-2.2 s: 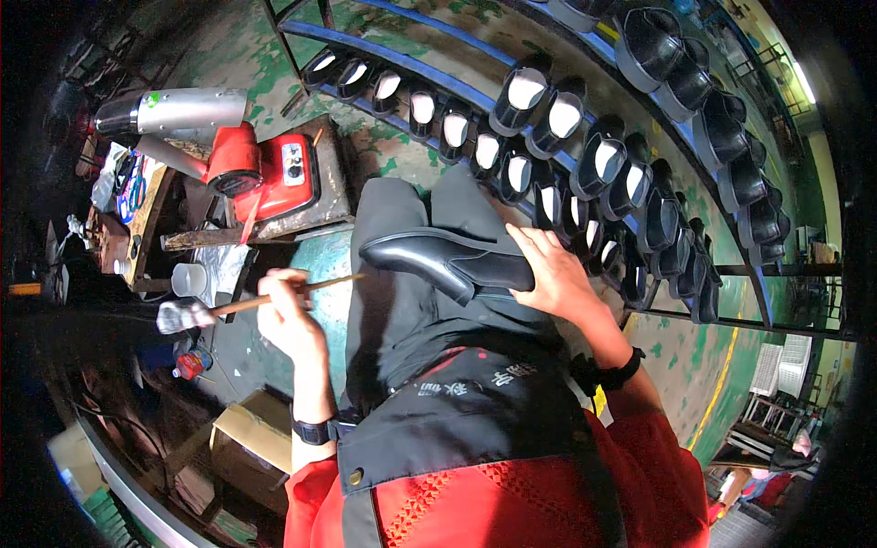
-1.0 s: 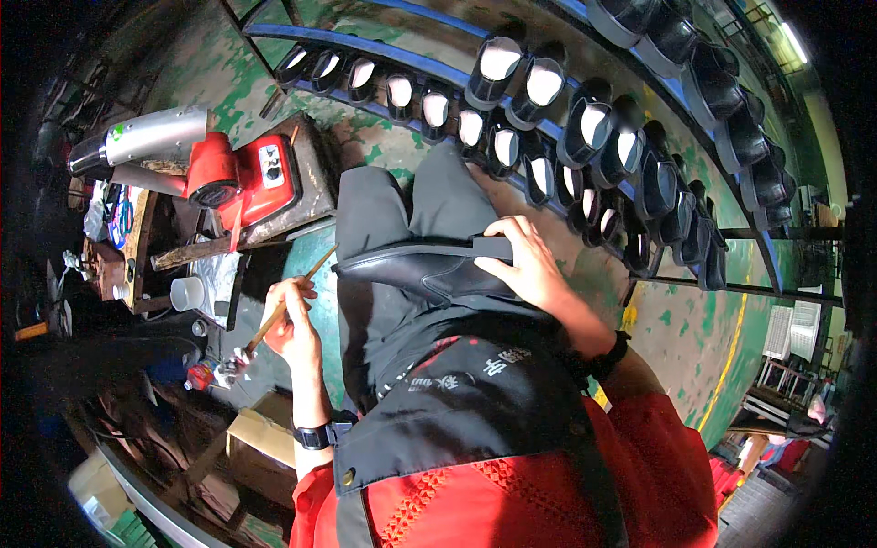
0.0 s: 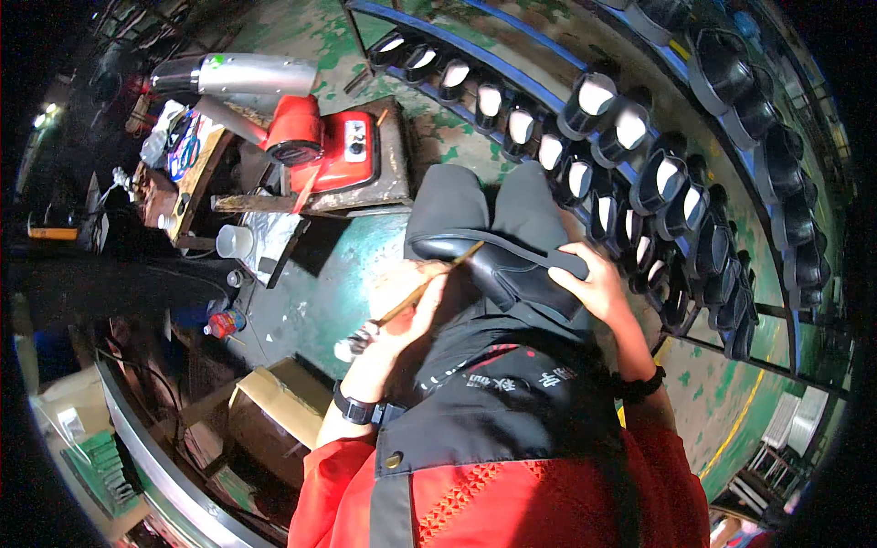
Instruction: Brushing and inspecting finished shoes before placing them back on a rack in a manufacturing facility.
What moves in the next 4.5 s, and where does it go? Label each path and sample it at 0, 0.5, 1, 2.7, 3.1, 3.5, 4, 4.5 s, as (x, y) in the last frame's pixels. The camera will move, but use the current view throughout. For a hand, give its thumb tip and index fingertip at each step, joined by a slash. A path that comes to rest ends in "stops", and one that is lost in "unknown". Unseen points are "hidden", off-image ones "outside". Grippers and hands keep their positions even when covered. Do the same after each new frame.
wooden stick brush with cloth-wrapped tip: (404, 304) (339, 272) (411, 225) (395, 227) (363, 226) (347, 206) (362, 178) (371, 186)
black leather loafer: (500, 267) (516, 222) (527, 206) (481, 243) (457, 240) (439, 165) (403, 87) (392, 90)
left hand: (439, 277)/(443, 272) (361, 242)/(369, 236) (426, 203)/(427, 189) (426, 228)/(405, 204) (392, 216)/(388, 202) (355, 184)/(368, 190) (350, 163)/(370, 154) (371, 172)/(376, 164)
right hand: (553, 275)/(563, 253) (570, 246)/(555, 252) (557, 261)/(543, 259) (529, 261)/(532, 261) (484, 216)/(490, 240) (527, 129)/(531, 104) (443, 55)/(453, 37) (415, 50)/(411, 22)

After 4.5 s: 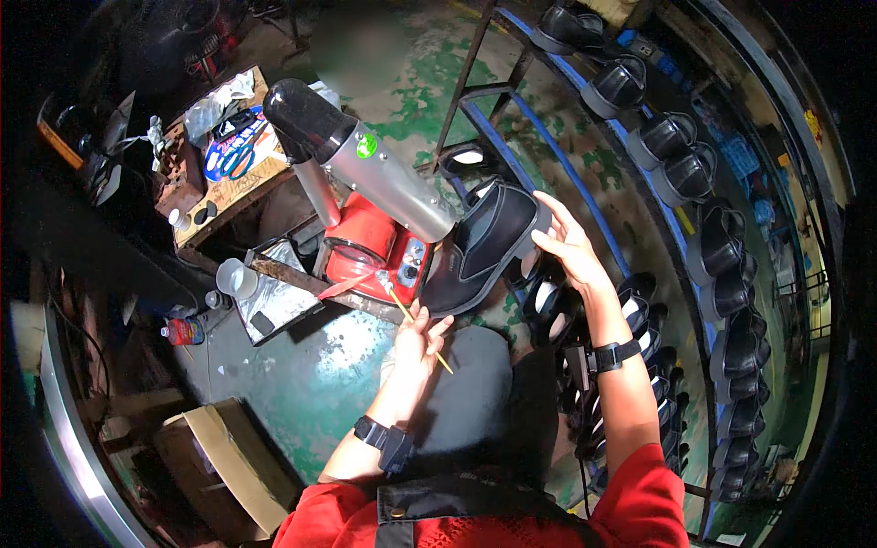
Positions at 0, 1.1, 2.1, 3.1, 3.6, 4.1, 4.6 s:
wooden stick brush with cloth-wrapped tip: (412, 319) (418, 339) (475, 355) (656, 430) (660, 438) (644, 423) (637, 426)
black leather loafer: (482, 249) (492, 284) (558, 409) hidden hidden hidden hidden
left hand: (419, 307)/(425, 299) (424, 324)/(430, 321) (488, 366)/(495, 348) (649, 446)/(652, 441) (652, 452)/(645, 461) (638, 434)/(632, 442) (634, 436)/(628, 442)
right hand: (532, 237)/(535, 195) (547, 285)/(542, 225) (590, 470)/(615, 417) unknown

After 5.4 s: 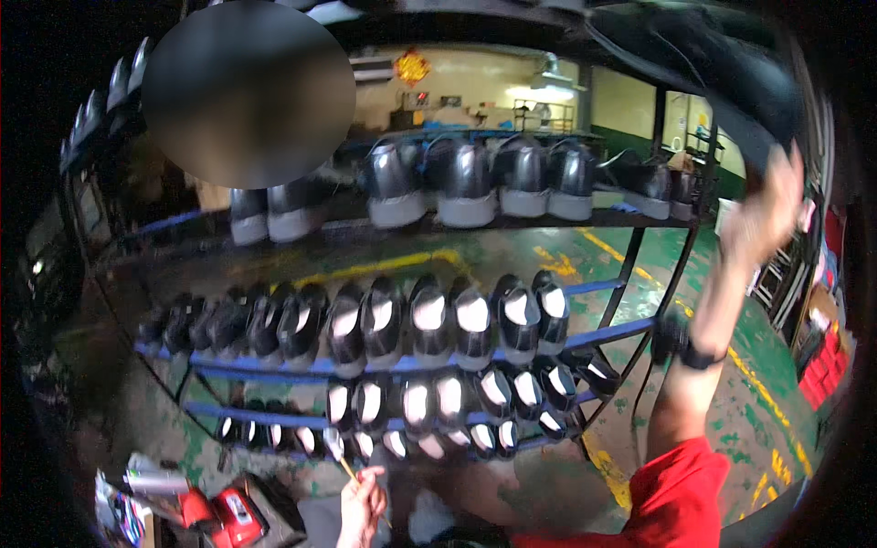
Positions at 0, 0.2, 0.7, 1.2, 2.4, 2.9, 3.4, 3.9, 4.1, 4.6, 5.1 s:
wooden stick brush with cloth-wrapped tip: (354, 478) (327, 476) outside outside outside (243, 530) (241, 527) (259, 530) (269, 528) (270, 525) (277, 538)
black leather loafer: (713, 68) (511, 363) (329, 522) (302, 531) (300, 523) (267, 485) (244, 474) (240, 473) (240, 470) (237, 466) (254, 479)
left hand: (366, 472)/(379, 472) (333, 475)/(357, 470) (278, 540)/(292, 537) outside outside/(255, 544) (254, 525)/(244, 521) (247, 519)/(237, 518) (256, 522)/(255, 518) (260, 522)/(264, 514) (252, 518)/(267, 510) (263, 528)/(280, 530)
right hand: (772, 153)/(772, 131) (654, 388)/(634, 350) (361, 521)/(344, 480) (341, 515)/(308, 499) (329, 503)/(303, 478) (287, 454)/(262, 438) (247, 438)/(224, 423) (229, 438)/(205, 430) (226, 438)/(201, 423) (219, 434)/(207, 415) (235, 455)/(228, 431)

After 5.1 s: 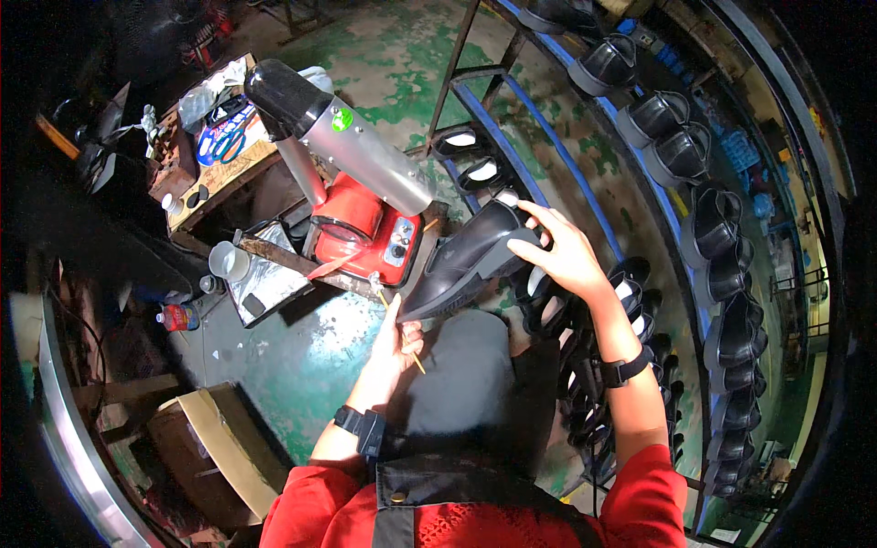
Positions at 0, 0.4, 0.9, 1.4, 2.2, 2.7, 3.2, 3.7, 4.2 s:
wooden stick brush with cloth-wrapped tip: (395, 318) (392, 313) (396, 315) hidden hidden (439, 374) (431, 367) (430, 369) (416, 365)
black leather loafer: (469, 260) (458, 245) (459, 245) (487, 348) (547, 405) (508, 419) (499, 418) (502, 416) (492, 417)
left hand: (395, 295)/(409, 313) (380, 281)/(409, 299) (377, 278)/(406, 294) (420, 316)/(424, 335) (597, 336)/(596, 339) (466, 349)/(465, 345) (445, 357)/(441, 376) (445, 352)/(442, 371) (429, 356)/(431, 373)
right hand: (512, 245)/(525, 204) (497, 206)/(512, 189) (500, 217)/(521, 198) (512, 361)/(520, 344) (508, 409)/(523, 397) (526, 443)/(523, 425) (526, 431)/(522, 421) (535, 427)/(530, 419) (516, 445)/(520, 428)

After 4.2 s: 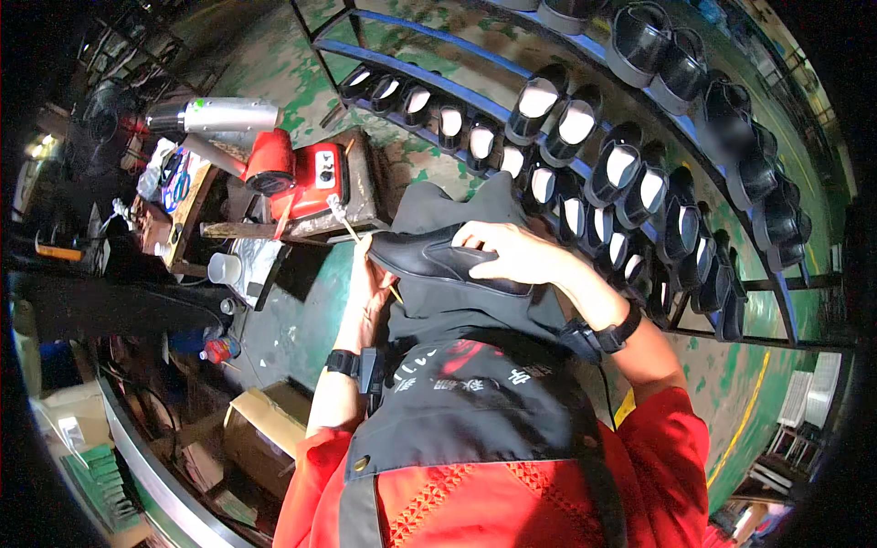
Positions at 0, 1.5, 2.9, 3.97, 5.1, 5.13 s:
wooden stick brush with cloth-wrapped tip: (362, 247) (356, 241) (389, 220) (405, 250) (397, 259) (398, 259)
black leather loafer: (447, 259) (428, 254) (439, 230) stops
left hand: (368, 233)/(381, 249) (353, 227)/(374, 231) (386, 233)/(389, 225) (401, 267)/(400, 254) (394, 277)/(391, 266) (397, 280)/(394, 269)
right hand: (468, 268)/(467, 251) (451, 260)/(438, 248) (458, 256)/(450, 229) (460, 260)/(449, 240) (459, 264)/(467, 250) (459, 264)/(467, 250)

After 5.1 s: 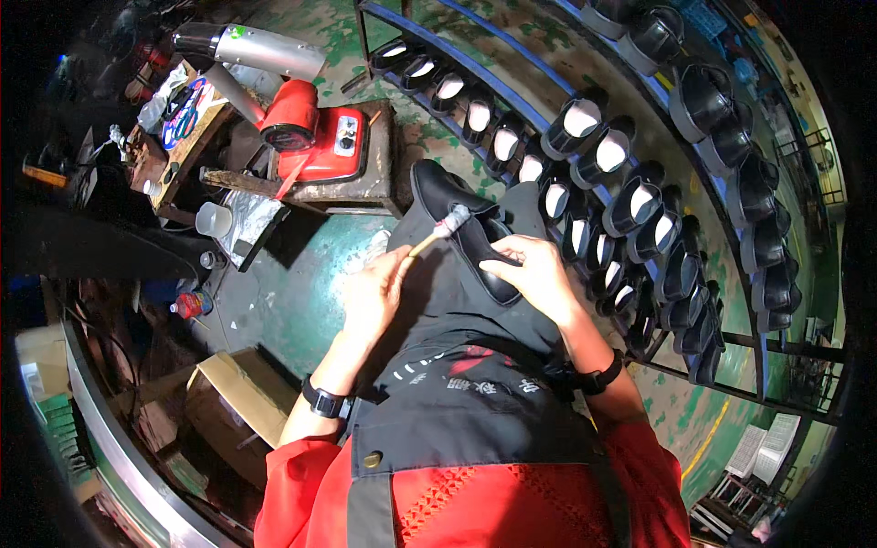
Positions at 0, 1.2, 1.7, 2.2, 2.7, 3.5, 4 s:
wooden stick brush with cloth-wrapped tip: (419, 248) (421, 257) (432, 233) (407, 183) (416, 179) (421, 177) (401, 158)
black leather loafer: (466, 230) (458, 231) (473, 193) (456, 204) (461, 209) (383, 124) (420, 139)
left hand: (414, 270)/(413, 258) (445, 280)/(439, 245) (441, 240)/(460, 232) (458, 231)/(476, 234) (488, 247)/(487, 231) (391, 140)/(403, 132) (406, 143)/(428, 130)
right hand: (485, 266)/(493, 253) (454, 276)/(457, 245) (455, 272)/(467, 242) (530, 255)/(511, 238) (535, 229)/(526, 240) (492, 233)/(487, 243) (492, 226)/(487, 232)

